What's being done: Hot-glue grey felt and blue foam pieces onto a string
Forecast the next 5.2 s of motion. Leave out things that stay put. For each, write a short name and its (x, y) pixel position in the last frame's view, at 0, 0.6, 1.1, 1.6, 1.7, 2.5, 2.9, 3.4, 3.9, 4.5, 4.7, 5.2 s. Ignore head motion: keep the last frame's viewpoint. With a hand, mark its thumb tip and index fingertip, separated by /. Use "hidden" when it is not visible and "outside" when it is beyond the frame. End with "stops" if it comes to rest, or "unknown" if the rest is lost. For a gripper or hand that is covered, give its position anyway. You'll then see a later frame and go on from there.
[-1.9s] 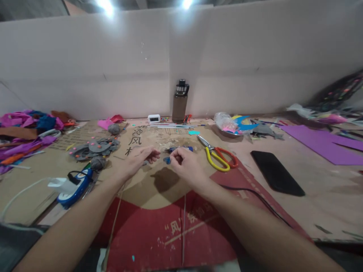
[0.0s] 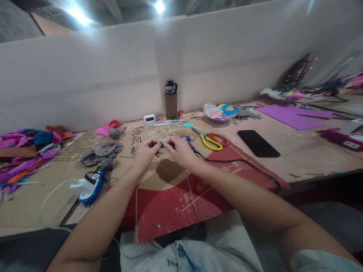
small blue foam and grey felt piece on a string: (162, 145) (163, 145) (164, 144) (163, 143) (162, 143) (153, 137) stops
blue hot glue gun: (186, 141) (186, 141) (186, 141) (186, 141) (186, 141) (182, 133) (181, 132) (173, 137) (173, 138) (172, 139) (173, 138) (179, 140)
left hand: (162, 144)/(160, 145) (164, 144)/(162, 146) (165, 143)/(162, 145) (164, 143)/(162, 144) (162, 142)/(160, 143) (153, 137)/(151, 138) stops
right hand: (165, 144)/(167, 147) (166, 144)/(165, 143) (168, 144)/(167, 143) (168, 143)/(168, 145) (166, 145)/(167, 148) (185, 143)/(186, 141) (179, 143)/(178, 136) (175, 147)/(172, 141) stops

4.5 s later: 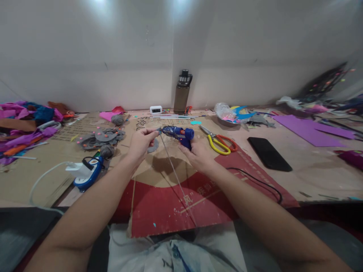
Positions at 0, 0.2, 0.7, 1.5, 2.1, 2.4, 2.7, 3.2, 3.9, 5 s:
small blue foam and grey felt piece on a string: (159, 132) (159, 131) (158, 130) (162, 132) (166, 134) (165, 134) (165, 134) (165, 136) (169, 138) (164, 139)
blue hot glue gun: (181, 134) (182, 134) (187, 137) (199, 143) stops
left hand: (161, 132)/(158, 133) (160, 132)/(157, 133) (158, 131)/(155, 132) (163, 132)/(158, 132) (167, 134)/(165, 132) (166, 133)/(165, 132) (167, 133)/(164, 133) (167, 134)/(166, 134) (167, 139)/(169, 137) (164, 137)/(164, 137)

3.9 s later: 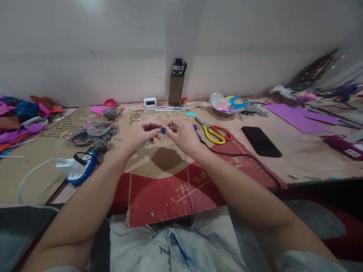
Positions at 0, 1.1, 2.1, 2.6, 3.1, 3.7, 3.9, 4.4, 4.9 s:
small blue foam and grey felt piece on a string: (163, 130) (159, 131) (144, 120) (146, 120) (151, 115) (147, 122) stops
blue hot glue gun: (195, 130) (195, 130) (195, 130) (187, 132) (190, 121) (173, 123) (170, 127) (172, 120) (169, 127)
left hand: (162, 131)/(163, 128) (158, 129)/(158, 129) (142, 118)/(142, 120) (145, 120)/(144, 121) (151, 115)/(149, 116) (148, 121)/(146, 122) stops
right hand: (166, 127)/(166, 130) (164, 130)/(163, 133) (158, 144)/(161, 151) (190, 133)/(194, 134) (186, 128)/(185, 125) (173, 131)/(171, 127) (171, 134)/(169, 129) (171, 128)/(170, 121) (171, 134)/(168, 126)

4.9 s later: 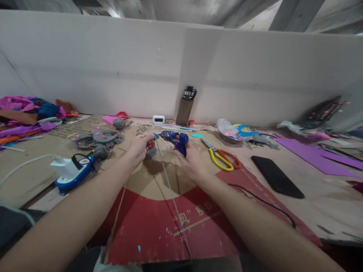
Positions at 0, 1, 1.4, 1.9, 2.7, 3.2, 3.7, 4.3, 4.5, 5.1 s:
small blue foam and grey felt piece on a string: (157, 136) (158, 138) (157, 137) (157, 136) (160, 135) (167, 137) (168, 139) (169, 140) (170, 140) (177, 141)
blue hot glue gun: (176, 140) (175, 141) (175, 142) (175, 142) (184, 147) (203, 157) stops
left hand: (156, 136)/(153, 136) (158, 136)/(157, 138) (156, 135)/(154, 136) (156, 135)/(154, 137) (160, 135)/(159, 135) (166, 138)/(167, 137) (169, 137)/(167, 138) (170, 139)/(168, 141) (170, 140)/(169, 141) (170, 141)/(175, 139)
right hand: (176, 149)/(175, 141) (175, 151)/(174, 143) (176, 151)/(174, 143) (176, 151)/(174, 142) (187, 149)/(192, 149) (167, 139)/(171, 140) (172, 139)/(173, 143) (174, 139)/(176, 145) (174, 140)/(176, 144) (182, 139)/(180, 142)

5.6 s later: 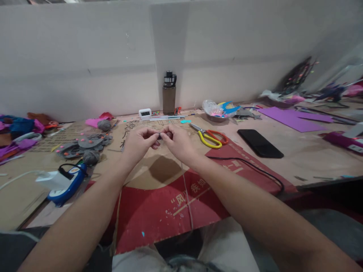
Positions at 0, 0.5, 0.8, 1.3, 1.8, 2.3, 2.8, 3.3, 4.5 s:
small blue foam and grey felt piece on a string: (159, 137) (162, 136) (162, 138) (150, 131) (143, 125) stops
blue hot glue gun: (182, 141) (182, 141) (182, 141) (182, 141) (176, 136) (173, 133) (165, 122) (163, 125) (162, 127)
left hand: (161, 135)/(161, 137) (162, 135)/(161, 138) (163, 138)/(163, 138) (151, 129)/(150, 132) (144, 125)/(142, 127) (146, 126)/(146, 130) stops
right hand: (162, 134)/(162, 135) (165, 134)/(164, 136) (165, 136)/(165, 138) (159, 141)/(157, 145) unknown

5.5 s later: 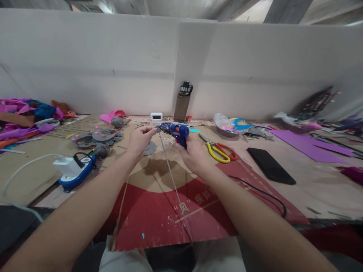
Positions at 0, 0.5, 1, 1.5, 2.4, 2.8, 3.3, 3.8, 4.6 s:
small blue foam and grey felt piece on a string: (158, 129) (155, 128) (159, 130) (163, 132) (166, 135) (166, 135) (169, 138) (167, 140) (167, 136)
blue hot glue gun: (178, 131) (181, 137) (183, 142) (197, 148) stops

